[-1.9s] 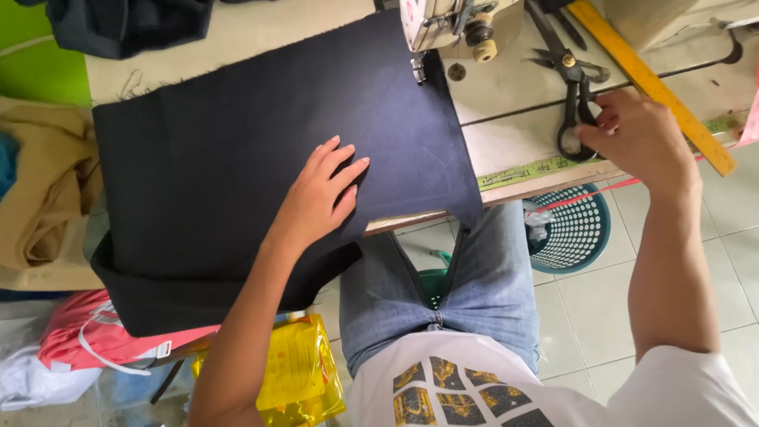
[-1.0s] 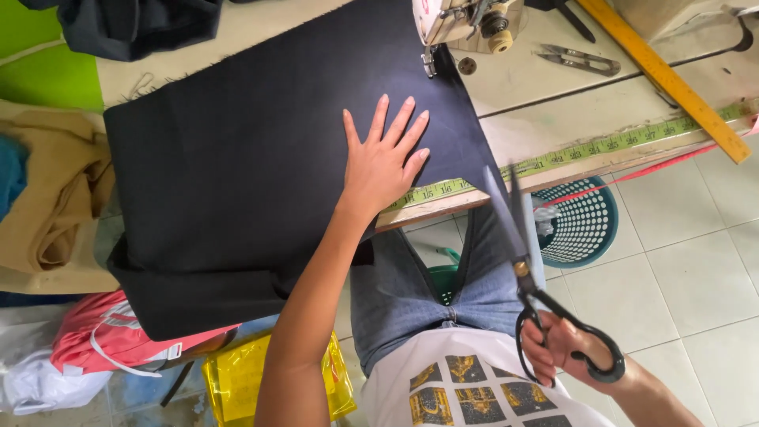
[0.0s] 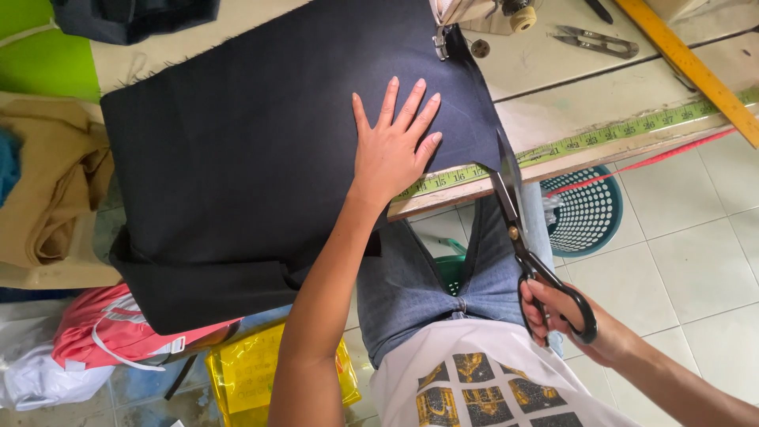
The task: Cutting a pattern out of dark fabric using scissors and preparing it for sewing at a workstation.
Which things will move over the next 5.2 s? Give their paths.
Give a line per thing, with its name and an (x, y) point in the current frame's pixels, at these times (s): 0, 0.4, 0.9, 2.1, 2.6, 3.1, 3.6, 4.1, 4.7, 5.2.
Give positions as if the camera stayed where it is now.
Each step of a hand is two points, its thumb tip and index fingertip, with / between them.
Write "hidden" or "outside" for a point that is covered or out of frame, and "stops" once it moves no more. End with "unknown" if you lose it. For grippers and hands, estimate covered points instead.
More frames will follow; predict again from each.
large black tailor's scissors: (518, 243) (518, 233) (521, 229) (518, 211) (515, 210) (517, 211) (539, 158) (545, 147) (547, 149) (540, 142)
large dark navy fabric piece: (299, 149) (298, 148) (301, 144) (301, 139) (298, 137) (297, 137) (294, 137) stops
left hand: (440, 134)/(438, 96) (440, 133)/(438, 94) (440, 133)/(439, 93) (440, 132)/(439, 94) (440, 131)/(437, 92) (440, 135)/(437, 96) (438, 134)/(435, 95) (444, 140)/(419, 85) (444, 141)/(413, 86) (443, 143)/(412, 86)
right hand: (529, 284)/(528, 307) (528, 276)/(542, 309) (530, 273)/(546, 302) (527, 255)/(546, 280) (523, 257)/(550, 275) (525, 257)/(554, 275) (568, 200)/(590, 209) (571, 185)/(597, 188) (580, 187)/(600, 189) (571, 180)/(596, 181)

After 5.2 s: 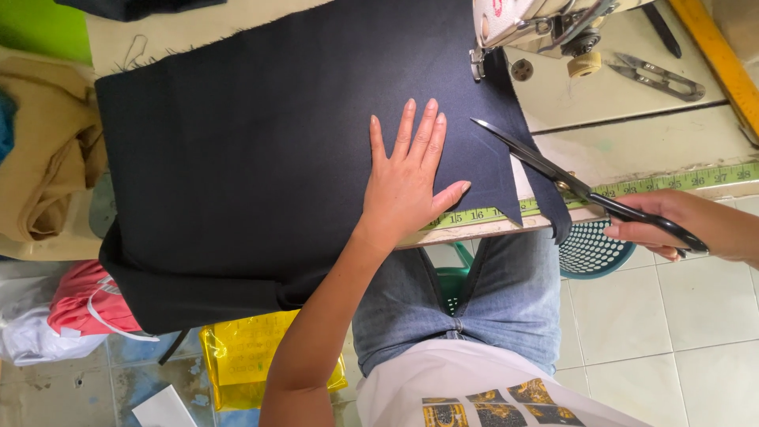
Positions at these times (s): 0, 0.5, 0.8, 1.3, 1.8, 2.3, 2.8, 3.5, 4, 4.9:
large black tailor's scissors: (578, 186) (596, 209) (619, 264) (641, 242) (640, 199) (627, 179) (624, 176) (621, 177) (579, 237) (516, 283)
large dark navy fabric piece: (302, 155) (305, 163) (307, 170) (313, 173) (313, 157) (312, 155) (313, 155) (311, 159) (309, 162) (294, 179)
left hand: (470, 182)/(444, 115) (454, 168)/(461, 128) (453, 172)/(457, 132) (462, 179)/(476, 143) (458, 166)/(472, 130) stops
right hand: (605, 235)/(633, 242) (626, 266)/(650, 276) (645, 331)/(659, 341) (683, 293)/(697, 295) (697, 227)/(729, 220) (678, 200)/(702, 186) (677, 191)/(693, 181) (678, 196)/(693, 191) (614, 287)/(641, 298) (550, 339)/(570, 347)

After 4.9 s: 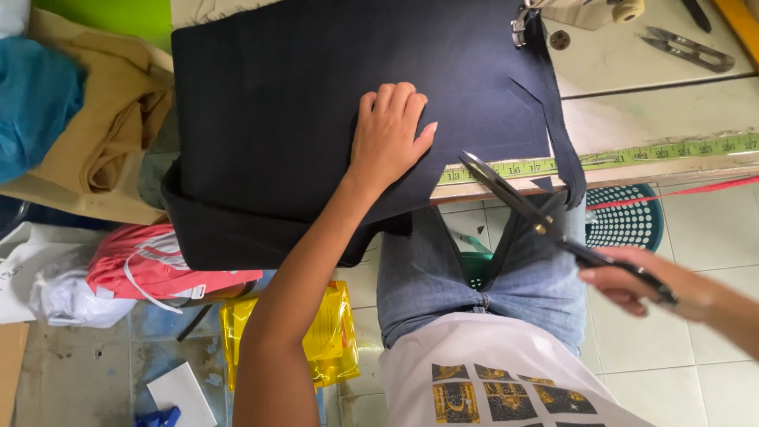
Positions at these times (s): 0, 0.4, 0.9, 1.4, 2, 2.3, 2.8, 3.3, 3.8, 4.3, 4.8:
large black tailor's scissors: (550, 231) (573, 184) (540, 158) (538, 154) (538, 156) (538, 156) (539, 157) (512, 222) (481, 236) (473, 246) (486, 256)
left hand: (433, 123)/(420, 108) (426, 122)/(409, 112) (417, 116)/(410, 105) (415, 114)/(410, 103) (416, 115)/(411, 102) (417, 115)/(412, 103) (415, 116)/(411, 104) (412, 116)/(410, 109) (392, 114)/(405, 111) (392, 112)/(402, 110) (414, 119)/(425, 100)
right hand: (583, 281)/(603, 290) (620, 219)/(625, 225) (584, 177)/(598, 184) (590, 169)/(610, 167) (586, 173)/(594, 181) (587, 173)/(601, 177) (587, 180)/(595, 181) (544, 267)/(567, 274) (504, 283)/(543, 300) (491, 294)/(527, 314) (520, 290)/(525, 319)

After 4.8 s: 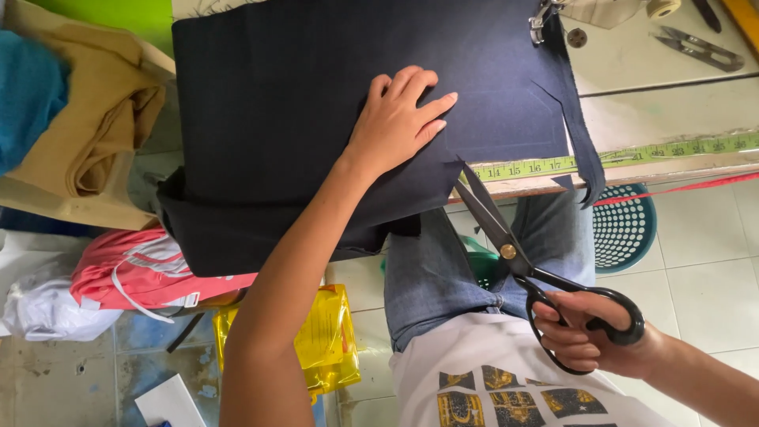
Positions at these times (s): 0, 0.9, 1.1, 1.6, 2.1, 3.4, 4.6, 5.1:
large black tailor's scissors: (515, 259) (567, 160) (560, 152) (558, 154) (561, 160) (464, 246) (454, 245) (452, 242)
large dark navy fabric piece: (362, 120) (368, 111) (368, 110) (367, 110) (366, 112) (359, 120) (348, 121) (346, 120)
left hand: (437, 118)/(451, 98) (442, 117)/(458, 93) (440, 118)/(456, 93) (440, 118)/(456, 93) (441, 119)/(456, 94) (431, 111)/(448, 92) (426, 111)/(442, 90) (424, 109)/(440, 86)
right hand: (553, 292)/(559, 322) (617, 182)/(641, 171) (615, 169)/(623, 174) (614, 165)/(630, 160) (616, 180)/(612, 185) (468, 294)/(501, 324) (448, 295)/(483, 314) (445, 293)/(475, 311)

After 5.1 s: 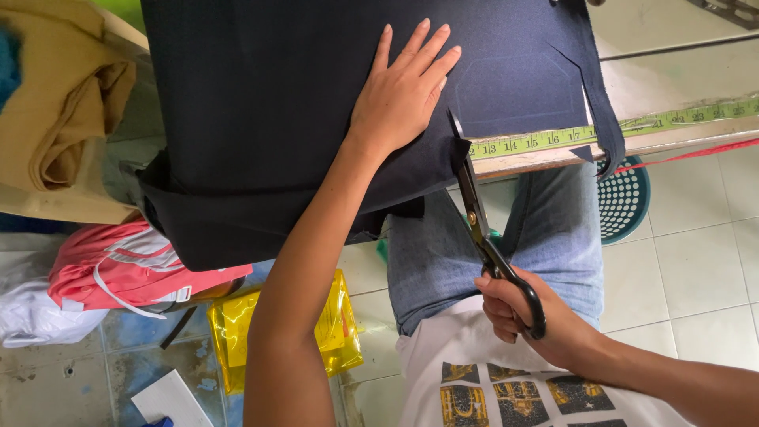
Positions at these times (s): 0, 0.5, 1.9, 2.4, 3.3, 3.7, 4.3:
large black tailor's scissors: (478, 225) (470, 214) (468, 204) (462, 202) (427, 194) (417, 182) (462, 210)
large dark navy fabric piece: (352, 94) (351, 94) (354, 91) (357, 89) (363, 85) stops
left hand: (440, 79)/(458, 52) (435, 76)/(452, 44) (437, 75)/(454, 43) (433, 71)/(456, 27) (432, 57)/(460, 44) stops
right hand: (473, 281)/(507, 298) (466, 267)/(505, 289) (464, 255)/(503, 282) (458, 250)/(493, 282) (410, 233)/(426, 280) (397, 224)/(406, 266) (459, 268)/(467, 281)

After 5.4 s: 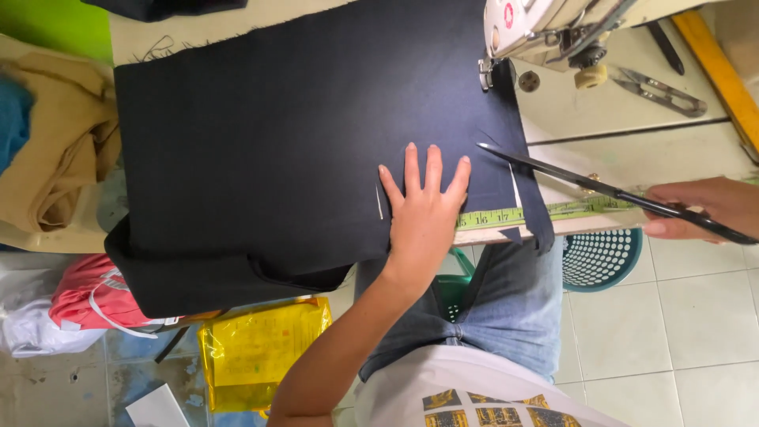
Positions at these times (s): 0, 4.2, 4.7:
large black tailor's scissors: (602, 189) hidden (553, 116)
large dark navy fabric piece: (314, 154) (309, 140) (310, 137)
left hand: (461, 191)/(464, 162) (447, 188)/(463, 155) (435, 185)/(461, 151)

